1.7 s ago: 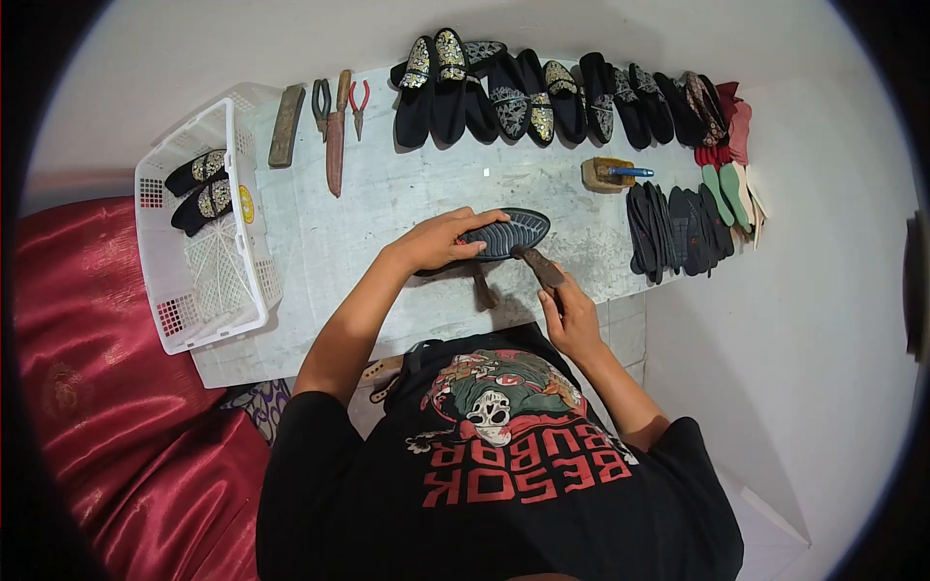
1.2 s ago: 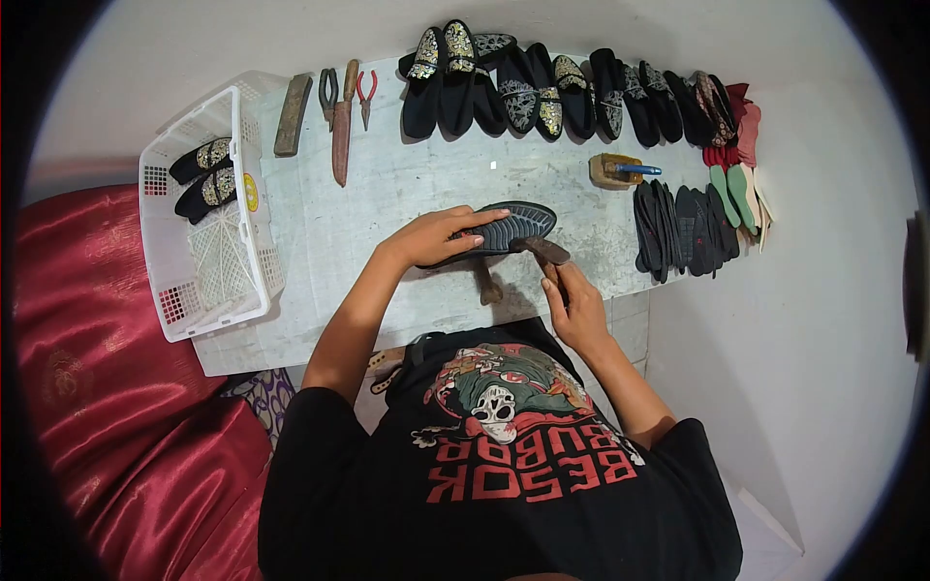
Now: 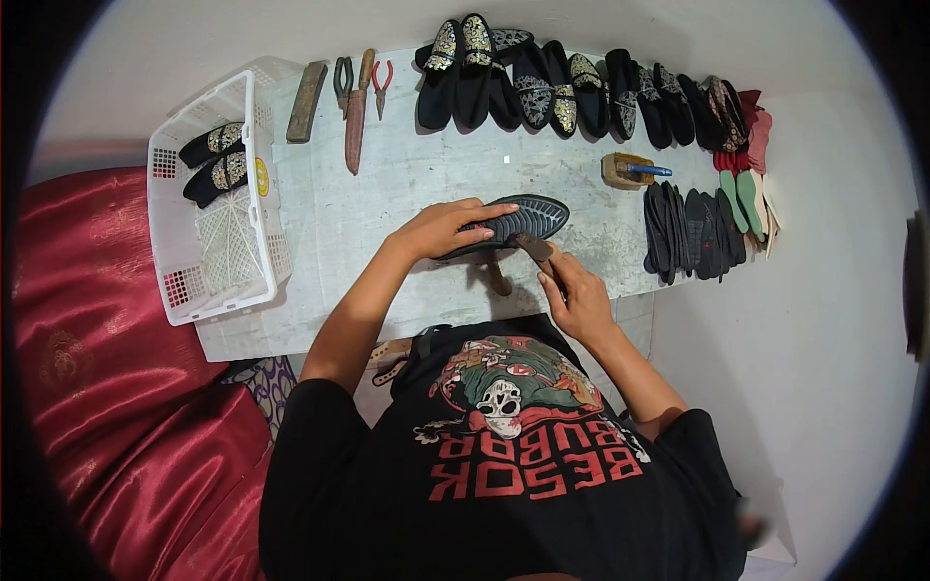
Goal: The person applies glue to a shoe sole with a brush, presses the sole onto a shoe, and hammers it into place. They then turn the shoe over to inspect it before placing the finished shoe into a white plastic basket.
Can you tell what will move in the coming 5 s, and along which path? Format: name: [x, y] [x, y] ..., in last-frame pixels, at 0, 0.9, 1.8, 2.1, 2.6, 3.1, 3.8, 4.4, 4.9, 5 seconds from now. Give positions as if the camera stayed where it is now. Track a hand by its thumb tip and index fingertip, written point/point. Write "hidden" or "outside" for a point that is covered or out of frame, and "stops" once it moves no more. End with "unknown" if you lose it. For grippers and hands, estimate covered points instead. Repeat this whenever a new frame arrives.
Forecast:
black loafer with gold sequins: [497, 227] [493, 228] [494, 227] [496, 226] [496, 228] [499, 229] [496, 226] [494, 228] [524, 222] [537, 218]
hammer with wooden handle: [542, 259] [507, 261] [505, 251] [548, 246] [518, 245] [576, 242] [580, 238] [584, 245] stops
left hand: [489, 237]/[513, 207] [461, 238]/[462, 214] [461, 238]/[463, 212] [460, 238]/[468, 202] [461, 242]/[481, 209] [463, 242]/[479, 209] [459, 240]/[448, 205] [438, 248]/[431, 233] [459, 240]/[456, 225] [477, 235]/[471, 216]
right hand: [544, 278]/[544, 243] [517, 279]/[511, 240] [516, 270]/[511, 234] [546, 262]/[549, 228] [524, 260]/[520, 223] [571, 257]/[578, 227] [584, 254]/[585, 231] [563, 214]/[551, 209] [586, 210]/[579, 205] [600, 210]/[592, 204]

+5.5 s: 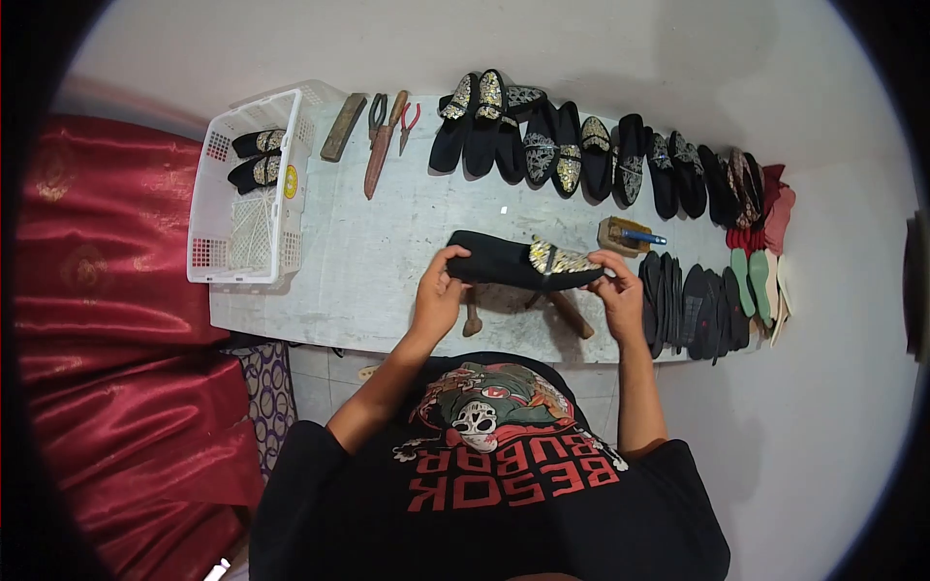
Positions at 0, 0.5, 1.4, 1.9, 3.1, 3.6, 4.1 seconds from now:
black loafer with gold sequins: [523, 263] [451, 295] [224, 214] [259, 206] [260, 199] [260, 198] [252, 196]
left hand: [467, 278]/[469, 246] [356, 297]/[378, 277] [179, 216]/[193, 205] [223, 205]/[236, 202] [221, 200]/[234, 197] [216, 198]/[230, 197] [197, 219]/[212, 209]
right hand: [594, 283]/[589, 260] [516, 301]/[511, 287] [257, 209]/[248, 186] [271, 193]/[280, 186] [279, 190]/[289, 185] [291, 178]/[311, 168] [256, 185]/[266, 171]

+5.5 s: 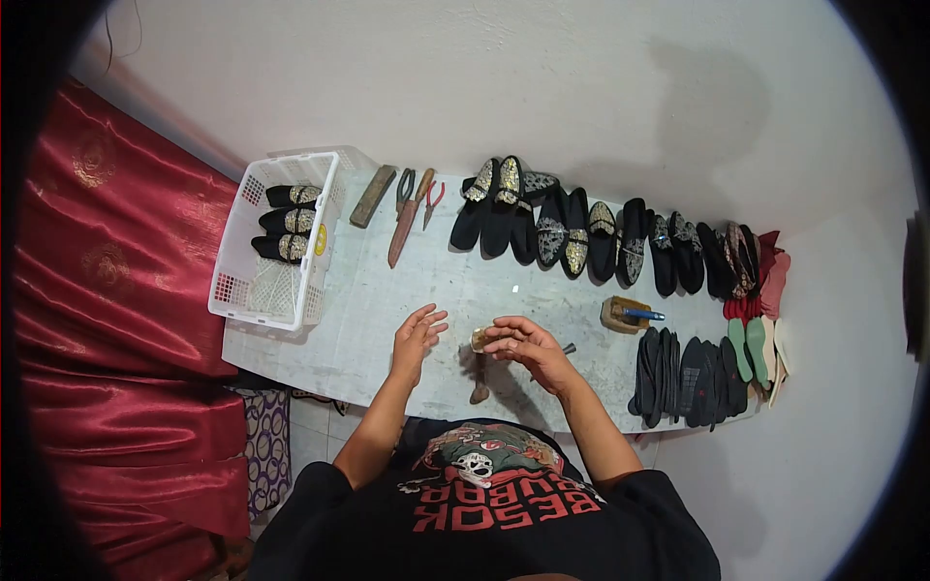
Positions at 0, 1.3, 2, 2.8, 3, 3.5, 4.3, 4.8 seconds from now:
black sequined loafer without outsole: [474, 205] [477, 207] [502, 232] [530, 337] [507, 337] [480, 335] stops
left hand: [428, 319]/[435, 307] [444, 224]/[458, 238] [446, 225]/[460, 220] [483, 332]/[490, 307] [451, 329]/[458, 303] [426, 325]/[434, 299] [420, 320]/[429, 300] [459, 394]/[464, 403]
right hand: [507, 342]/[494, 322] [492, 173]/[496, 154] [553, 222]/[546, 203] [585, 348]/[588, 332] [562, 354]/[562, 337] [530, 352]/[534, 333] [523, 346]/[531, 329] [555, 375]/[560, 360]

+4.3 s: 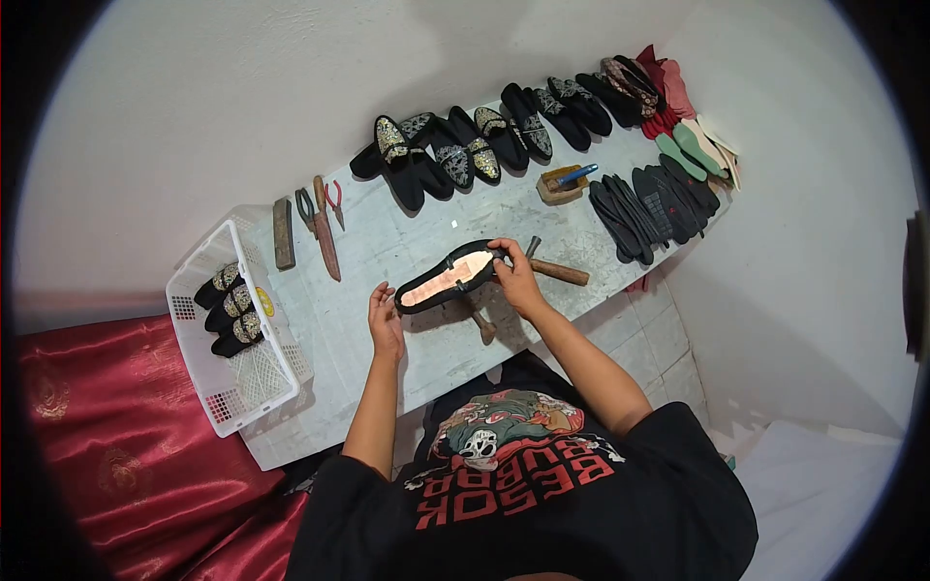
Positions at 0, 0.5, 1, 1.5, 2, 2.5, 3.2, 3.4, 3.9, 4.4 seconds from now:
black rubber sole: hidden hidden [638, 211] [638, 211] [638, 211] [640, 212] [626, 227] [615, 229] [576, 252] [565, 255]
left hand: [392, 303]/[387, 282] [470, 342]/[480, 346] [628, 238]/[628, 235] [650, 202]/[632, 204] [652, 207]/[633, 208] [655, 210]/[635, 204] [618, 199]/[632, 201] [600, 206]/[617, 205] [564, 228]/[587, 223] [553, 230]/[576, 226]
right hand: [493, 260]/[490, 242] [538, 268]/[533, 252] [648, 227]/[646, 220] [654, 221]/[652, 213] [657, 224]/[655, 216] [666, 214]/[662, 209] [643, 230]/[643, 225] [639, 215]/[641, 216] [586, 163]/[582, 167] [576, 168]/[575, 173]

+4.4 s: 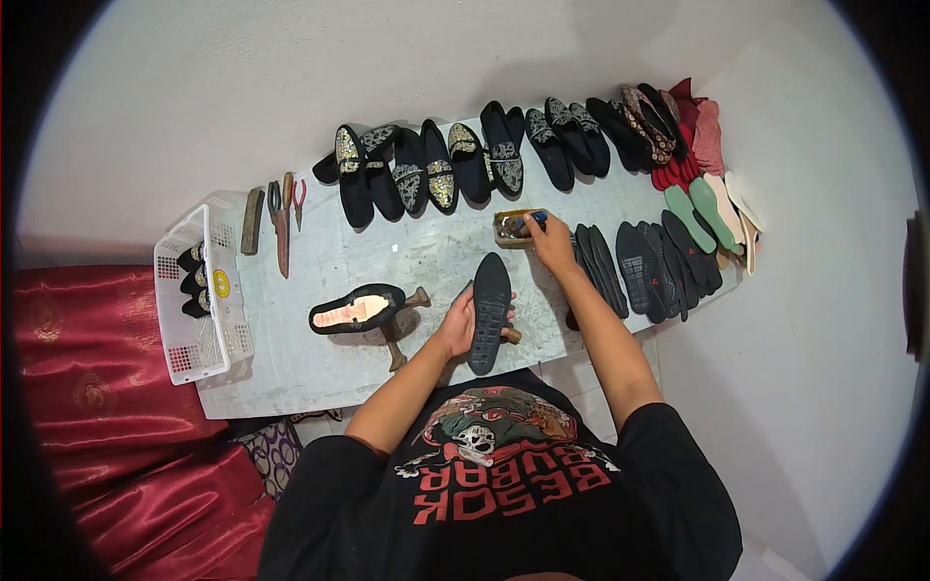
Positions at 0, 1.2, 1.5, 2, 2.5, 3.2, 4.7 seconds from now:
black rubber sole: [488, 312] [499, 296] [506, 271] [503, 283] [509, 291] [509, 292] [507, 281]
blue-handled glue brush: [529, 221] [559, 218] [546, 215] [516, 282] [529, 231] [525, 238] [538, 289]
left hand: [473, 286]/[505, 286] [481, 270]/[513, 268] [486, 248]/[522, 247] [482, 258]/[515, 260] [491, 262]/[526, 262] [487, 265]/[522, 265] [485, 254]/[521, 260]
right hand: [526, 217]/[528, 221] [565, 215]/[559, 213] [545, 219]/[544, 210] [515, 292]/[514, 274] [528, 240]/[529, 226] [524, 249]/[525, 233] [537, 301]/[533, 283]

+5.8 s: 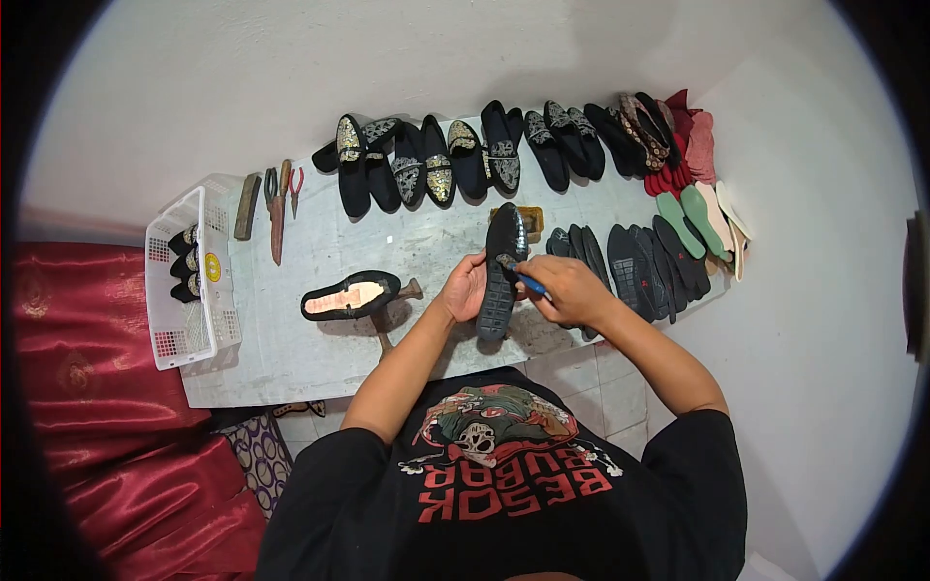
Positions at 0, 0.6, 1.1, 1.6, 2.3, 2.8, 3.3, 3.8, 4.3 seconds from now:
black rubber sole: [501, 272] [499, 267] [507, 260] [508, 248] [511, 243] [507, 229] [517, 240] [516, 233] [513, 225]
blue-handled glue brush: [527, 280] [531, 264] [548, 236] [533, 307] [562, 243] [543, 290] [540, 241] [539, 251] [535, 264]
left hand: [481, 251]/[517, 254] [477, 248]/[514, 253] [485, 245]/[522, 248] [487, 233]/[523, 240] [488, 230]/[524, 232] [482, 216]/[519, 219] [494, 229]/[528, 232] [493, 223]/[528, 220] [487, 212]/[525, 211]
right hand: [525, 290]/[523, 272] [528, 274]/[528, 256] [546, 249]/[546, 230] [528, 315]/[524, 298] [553, 252]/[560, 234] [536, 294]/[540, 280] [532, 251]/[539, 234] [531, 257]/[538, 242] [526, 267]/[534, 253]

